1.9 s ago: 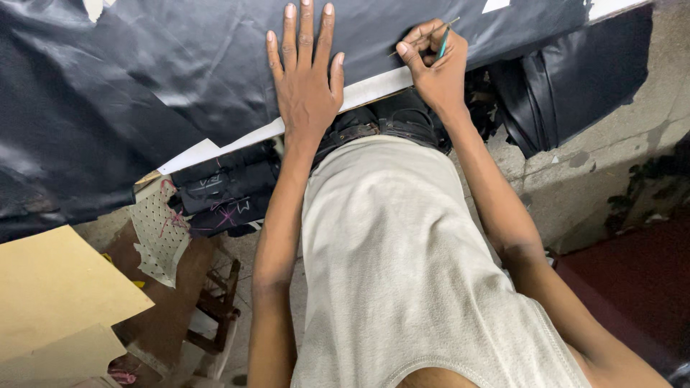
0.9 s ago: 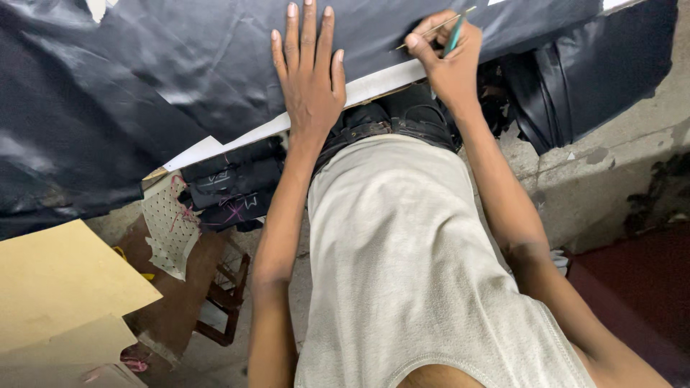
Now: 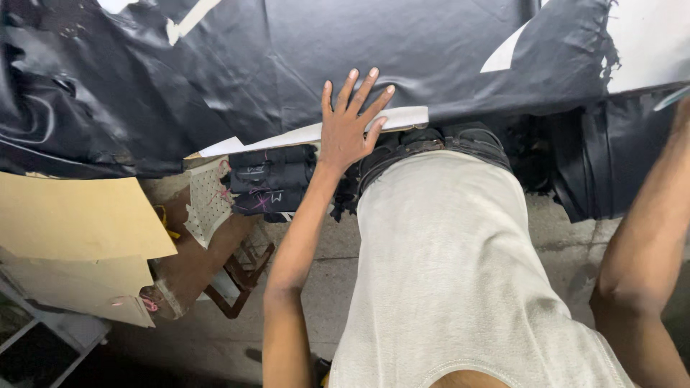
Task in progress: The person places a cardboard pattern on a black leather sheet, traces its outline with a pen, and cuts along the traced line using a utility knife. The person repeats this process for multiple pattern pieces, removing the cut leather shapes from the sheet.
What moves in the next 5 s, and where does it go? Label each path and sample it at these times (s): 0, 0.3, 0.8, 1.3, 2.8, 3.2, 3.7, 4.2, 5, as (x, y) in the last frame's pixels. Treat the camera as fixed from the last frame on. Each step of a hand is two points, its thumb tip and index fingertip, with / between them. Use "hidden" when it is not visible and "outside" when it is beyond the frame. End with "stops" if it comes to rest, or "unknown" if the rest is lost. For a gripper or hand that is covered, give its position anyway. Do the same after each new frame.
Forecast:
teal utility knife: (671, 99) outside outside outside outside outside (563, 31) outside outside
large rounded black leather panel: (388, 45) (388, 45) (388, 45) (391, 40) outside outside (372, 34) (381, 47) outside
large rounded black leather panel: hidden hidden hidden hidden (461, 8) (461, 8) (416, 30) (378, 49) outside
left hand: (382, 116)/(391, 90) (375, 119)/(383, 109) (383, 118)/(389, 106) outside (281, 123)/(254, 109) (277, 129)/(267, 123) (244, 133)/(236, 139) (257, 129)/(245, 133) (401, 52)/(363, 26)

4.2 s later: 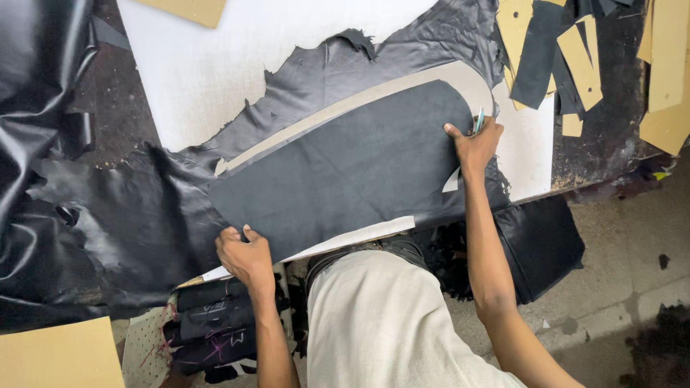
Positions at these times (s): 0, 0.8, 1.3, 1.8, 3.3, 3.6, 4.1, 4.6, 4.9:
teal utility knife: (479, 122) (474, 114) (486, 128) (506, 122) (389, 63) (417, 81) (455, 119) (519, 155) (518, 152)
large rounded black leather panel: (345, 172) (382, 147) (448, 117) hidden hidden hidden hidden hidden hidden
large rounded black leather panel: (345, 172) (397, 145) (563, 84) hidden hidden hidden hidden hidden hidden
ragged black leather offcut with thin tail: (453, 205) (453, 205) (453, 205) (453, 205) (391, 157) (377, 156) (375, 151) (420, 138) (426, 133)
left hand: (248, 229)/(236, 232) (364, 172)/(338, 157) (548, 92)/(527, 56) outside (307, 196)/(303, 198) (285, 202)/(279, 205) (315, 148)/(306, 135) (382, 88)/(376, 80) (407, 109)/(394, 80)
right hand: (445, 127)/(478, 121) (458, 123)/(473, 117) (477, 122)/(474, 129) (503, 118)/(498, 119) (379, 77)/(389, 70) (407, 87)/(407, 83) (437, 126)/(456, 130) (493, 140)/(501, 145) (496, 133)/(498, 136)

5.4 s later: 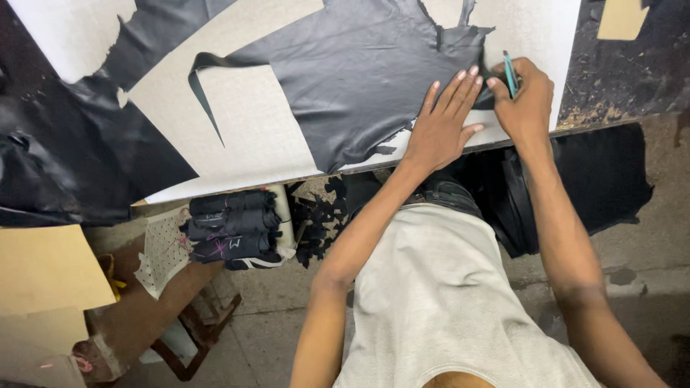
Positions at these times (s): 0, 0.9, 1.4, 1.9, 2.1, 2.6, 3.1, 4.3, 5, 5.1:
teal utility knife: (510, 75) (394, 150) (470, 156) (612, 102) (634, 53) (636, 43) (654, 63) (446, 64) (447, 80) (448, 80)
ragged black leather offcut with thin tail: (361, 78) (397, 63) (389, 72) stops
left hand: (476, 122)/(471, 75) (360, 109)/(361, 71) (473, 130)/(494, 91) (406, 84)/(413, 49) (390, 144)/(383, 115) (380, 142)/(370, 115) (322, 123)/(295, 99) (318, 151)/(296, 134) (324, 149)/(286, 129) (325, 147)/(288, 127)
right hand: (490, 81)/(502, 80) (389, 161)/(395, 161) (456, 152)/(450, 156) (582, 92)/(595, 94) (582, 65)/(629, 59) (621, 8)/(631, 2) (615, 25)/(616, 25) (420, 66)/(422, 61) (427, 85)/(432, 74) (430, 84)/(434, 73)

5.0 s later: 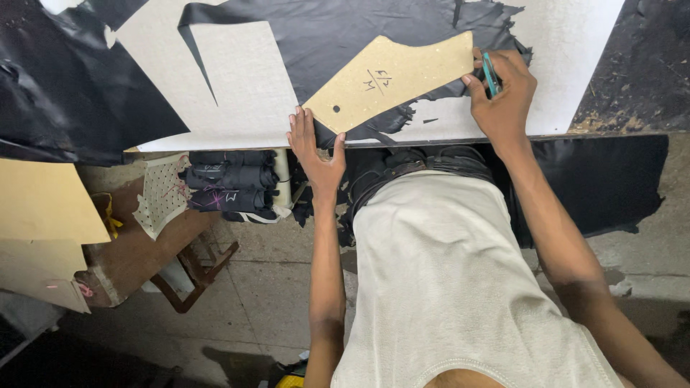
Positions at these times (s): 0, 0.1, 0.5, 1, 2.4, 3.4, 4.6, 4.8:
teal utility knife: (491, 75) (492, 75) (544, 87) (425, 59) (622, 31) (548, 136) hidden hidden
curved cardboard pattern marked F/2 M: (386, 79) (388, 76) (448, 76) stops
left hand: (343, 133)/(306, 108) (345, 131)/(308, 106) (369, 136)/(350, 107) (423, 163)/(423, 113) (424, 143)/(435, 86) (433, 140)/(455, 87) (402, 75)/(444, 45) (403, 72)/(434, 48)
right hand: (467, 77)/(475, 66) (471, 76)/(478, 65) (550, 55)/(546, 38) (391, 109)/(362, 91) (558, 70)/(538, 41) (556, 134)/(560, 119) (388, 123)/(379, 99) (416, 147)/(408, 119)

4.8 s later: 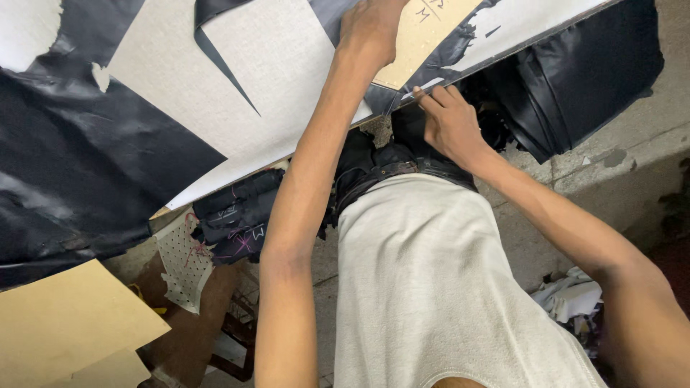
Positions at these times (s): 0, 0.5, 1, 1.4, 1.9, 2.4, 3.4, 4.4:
teal utility knife: hidden (467, 55) outside outside outside outside outside outside
ragged black leather offcut with thin tail: (332, 16) (332, 16) (332, 16) (332, 16) (332, 16) (332, 16) outside (446, 17)
curved cardboard pattern marked F/2 M: (426, 22) (426, 22) (426, 22) (437, 20) (524, 96) (615, 55) outside outside
small curved black leather piece: hidden hidden hidden hidden (522, 42) (597, 1) outside outside
small ragged black leather scrap: hidden hidden (431, 64) (431, 64) (456, 59) (486, 54) hidden hidden
left hand: (381, 36)/outside (382, 31)/outside (363, 52)/outside (424, 67)/(381, 17) (487, 91)/(507, 74) (495, 52)/(507, 28) (340, 60)/(335, 74) (550, 46)/outside
right hand: (428, 110)/(410, 85) (428, 89)/(396, 81) outside outside outside outside outside outside

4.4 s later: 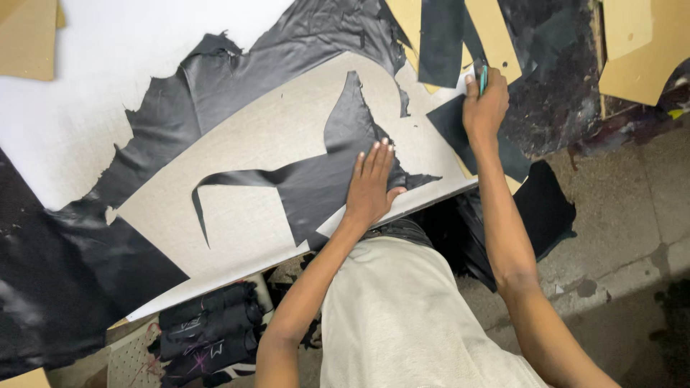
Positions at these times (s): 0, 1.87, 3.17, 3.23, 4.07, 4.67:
teal utility knife: (483, 80) hidden (386, 173) (375, 189) (357, 177) (361, 171)
ragged black leather offcut with thin tail: (340, 172) (328, 132) stops
rectangular cardboard pattern: hidden hidden (330, 158) (322, 170) (302, 172) (304, 169)
left hand: (403, 190)/(384, 148) (318, 270)/(315, 260) (280, 213)/(275, 198) stops

